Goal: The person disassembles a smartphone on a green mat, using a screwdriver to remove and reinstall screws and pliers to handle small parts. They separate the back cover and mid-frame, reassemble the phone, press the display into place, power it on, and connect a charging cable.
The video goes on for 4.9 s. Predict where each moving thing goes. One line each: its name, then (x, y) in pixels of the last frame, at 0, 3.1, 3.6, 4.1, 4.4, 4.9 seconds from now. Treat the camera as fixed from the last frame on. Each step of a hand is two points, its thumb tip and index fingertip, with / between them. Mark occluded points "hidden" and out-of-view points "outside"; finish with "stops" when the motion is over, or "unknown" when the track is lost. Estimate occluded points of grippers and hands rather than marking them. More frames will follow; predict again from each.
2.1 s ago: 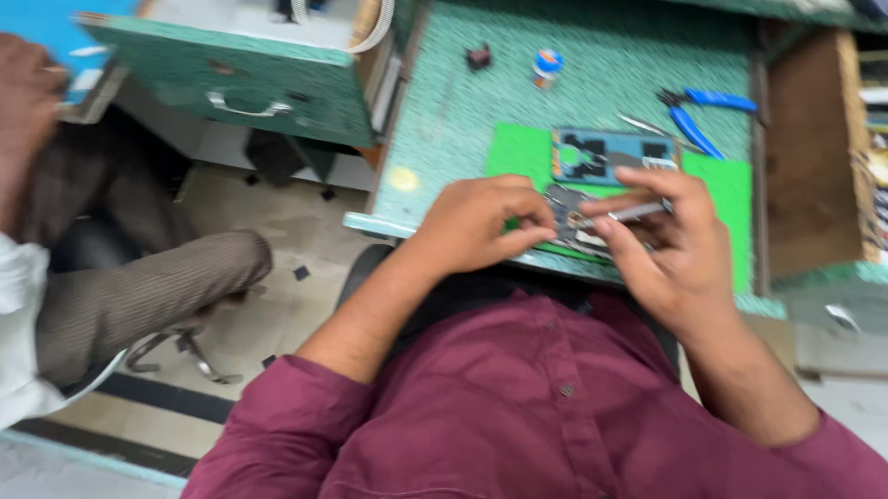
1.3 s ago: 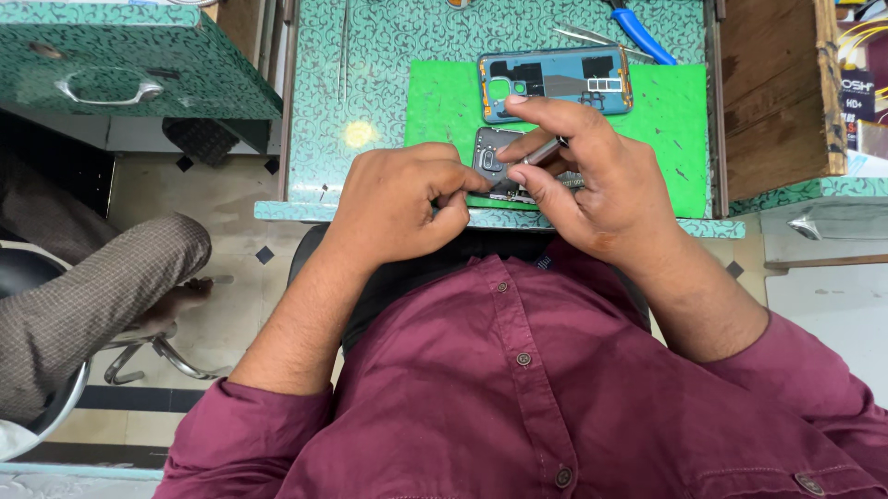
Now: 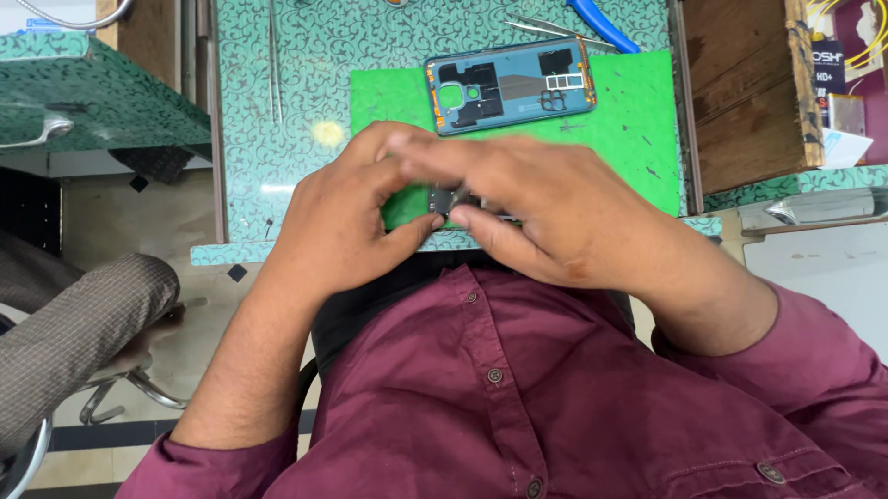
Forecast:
silver precision screwdriver: (455, 197) hidden outside outside outside outside
left hand: (432, 223)/(435, 165) (506, 82)/(499, 77) (503, 76)/(495, 74) (461, 8)/outside (456, 1)/outside (472, 7)/outside

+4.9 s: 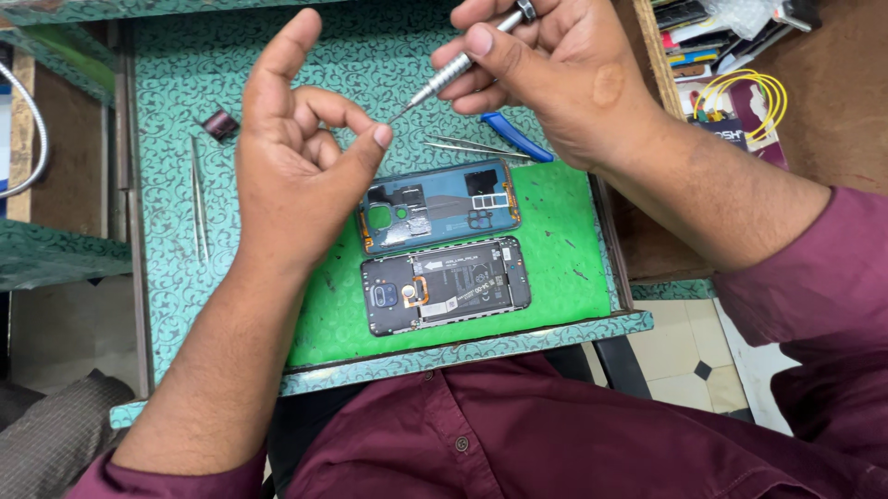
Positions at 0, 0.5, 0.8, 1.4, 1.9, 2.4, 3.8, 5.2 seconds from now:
silver precision screwdriver: (461, 65) (476, 64) (502, 47) (513, 82) (449, 186) (398, 289) hidden hidden
left hand: (385, 137)/(304, 32) (403, 140)/(314, 24) (424, 143)/(350, 20) (445, 185)/(423, 76) (381, 203)/(436, 157) (344, 289)/(375, 226) (324, 281)/(328, 206) (334, 256)/(349, 212)
right hand: (478, 35)/(468, 22) (485, 35)/(477, 21) (497, 58)/outside (497, 100)/(493, 49) (444, 220)/(432, 150) (405, 318)/(375, 280) (391, 352)/(371, 337) (394, 354)/(356, 356)

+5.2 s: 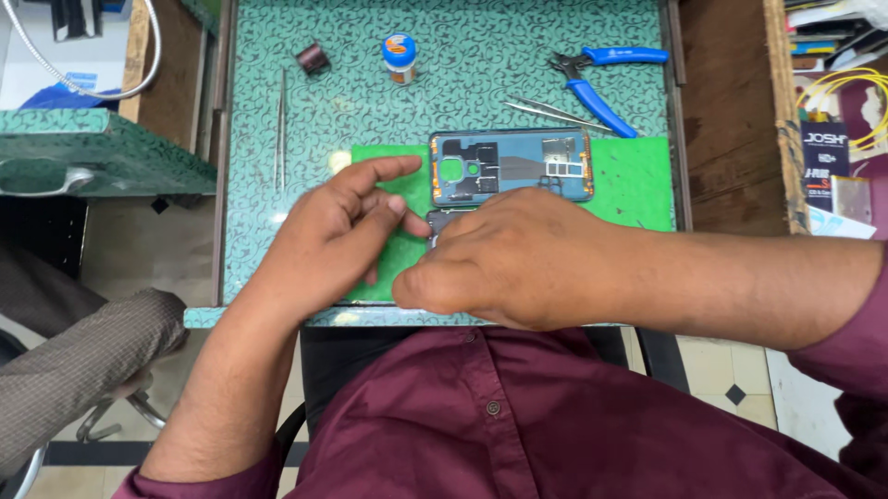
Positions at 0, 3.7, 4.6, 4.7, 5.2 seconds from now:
silver precision screwdriver: hidden hidden (485, 197) (484, 196) (459, 218)
left hand: (400, 203)/(419, 164) (460, 103)/(455, 126) (469, 98)/(447, 195) (471, 102)/(449, 200) (438, 71)/(458, 110)

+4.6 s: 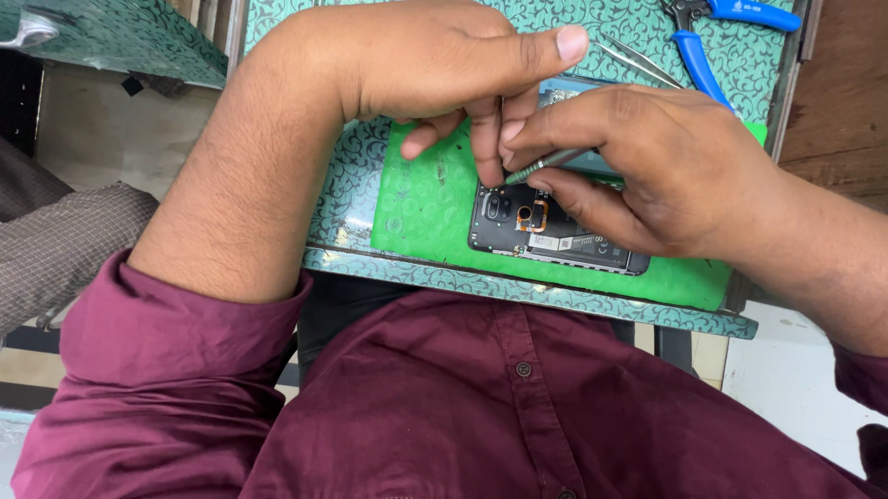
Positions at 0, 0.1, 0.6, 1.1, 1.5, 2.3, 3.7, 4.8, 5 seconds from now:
silver precision screwdriver: (552, 161) (551, 157) hidden hidden (631, 74) (689, 10) stops
small white SIM tray: (645, 137) (645, 137) (645, 137) (645, 137) (645, 137) (645, 137) (616, 135) (662, 33) hidden
left hand: (574, 30)/(498, 147) (573, 36)/(497, 154) outside/(533, 44) unknown
right hand: (541, 189)/(533, 144) (540, 190)/(529, 144) (544, 207)/(504, 168) (530, 222)/(497, 163) (512, 209)/(485, 194) (639, 53)/outside (612, 163)/(627, 134) (655, 56)/(656, 15) (627, 77)/(625, 29)

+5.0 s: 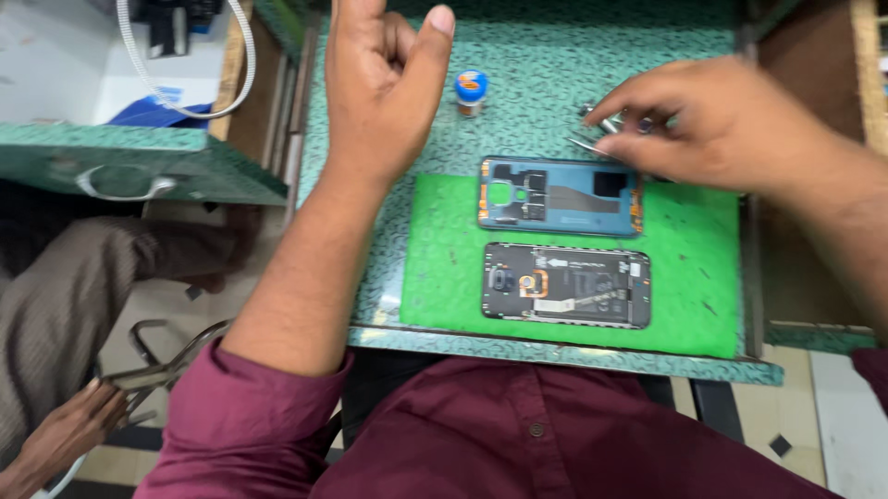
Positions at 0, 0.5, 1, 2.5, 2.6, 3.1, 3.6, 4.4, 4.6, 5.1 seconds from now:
teal phone back cover: (561, 197) (557, 186) (576, 165) (627, 94) (624, 98) (569, 136) (516, 160) (523, 164) (525, 193) (530, 225)
black smartphone body: (566, 286) (566, 286) (566, 286) (560, 283) (545, 267) (527, 235) stops
left hand: (445, 21)/outside (513, 146)/(531, 113) (529, 233)/(535, 220) (488, 325)/(507, 230) (475, 303)/(493, 215) (461, 192)/(430, 132) (464, 191)/(482, 175) (438, 200)/(461, 171) (403, 168)/(414, 123) (430, 181)/(432, 133)
right hand: (607, 156)/(598, 119) (579, 189)/(572, 154) (595, 168)/(612, 141) (675, 70)/(586, 49) (677, 68)/(588, 39) (600, 152)/(557, 120) (545, 236)/(535, 144) (543, 247)/(542, 142) (555, 267)/(549, 173) (558, 293)/(540, 210)

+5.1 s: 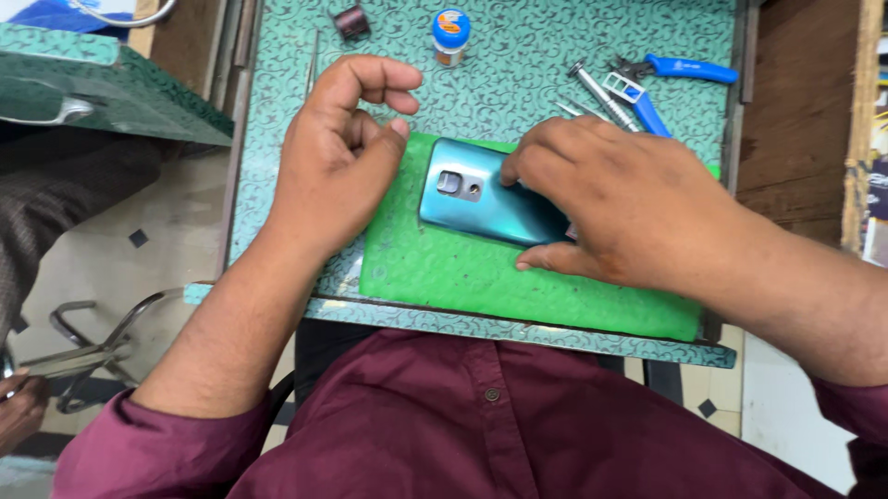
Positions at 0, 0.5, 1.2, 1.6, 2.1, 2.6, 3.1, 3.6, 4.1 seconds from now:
teal phone back cover: (505, 197) (498, 196) (509, 200) (509, 203) (510, 201) (570, 100) (587, 133) (593, 96) (570, 68)
black smartphone body: (502, 202) (502, 202) (509, 203) (509, 207) (511, 198) (571, 90) (589, 121) (597, 84) (576, 44)
left hand: (401, 137)/(405, 81) (442, 225)/(464, 139) (437, 234)/(462, 149) (434, 230)/(447, 163) (464, 207)/(472, 160) (500, 119)/(528, 72) (543, 155)/(540, 116) (463, 105)/(537, 44) (423, 40)/(502, 15)
right hand: (527, 269)/(517, 181) (527, 269)/(509, 180) (572, 245)/(566, 168) (567, 261)/(569, 173) (556, 248)/(566, 200) (612, 125)/(592, 78) (600, 151)/(622, 117) (704, 113)/(638, 78) (761, 34)/(630, 47)

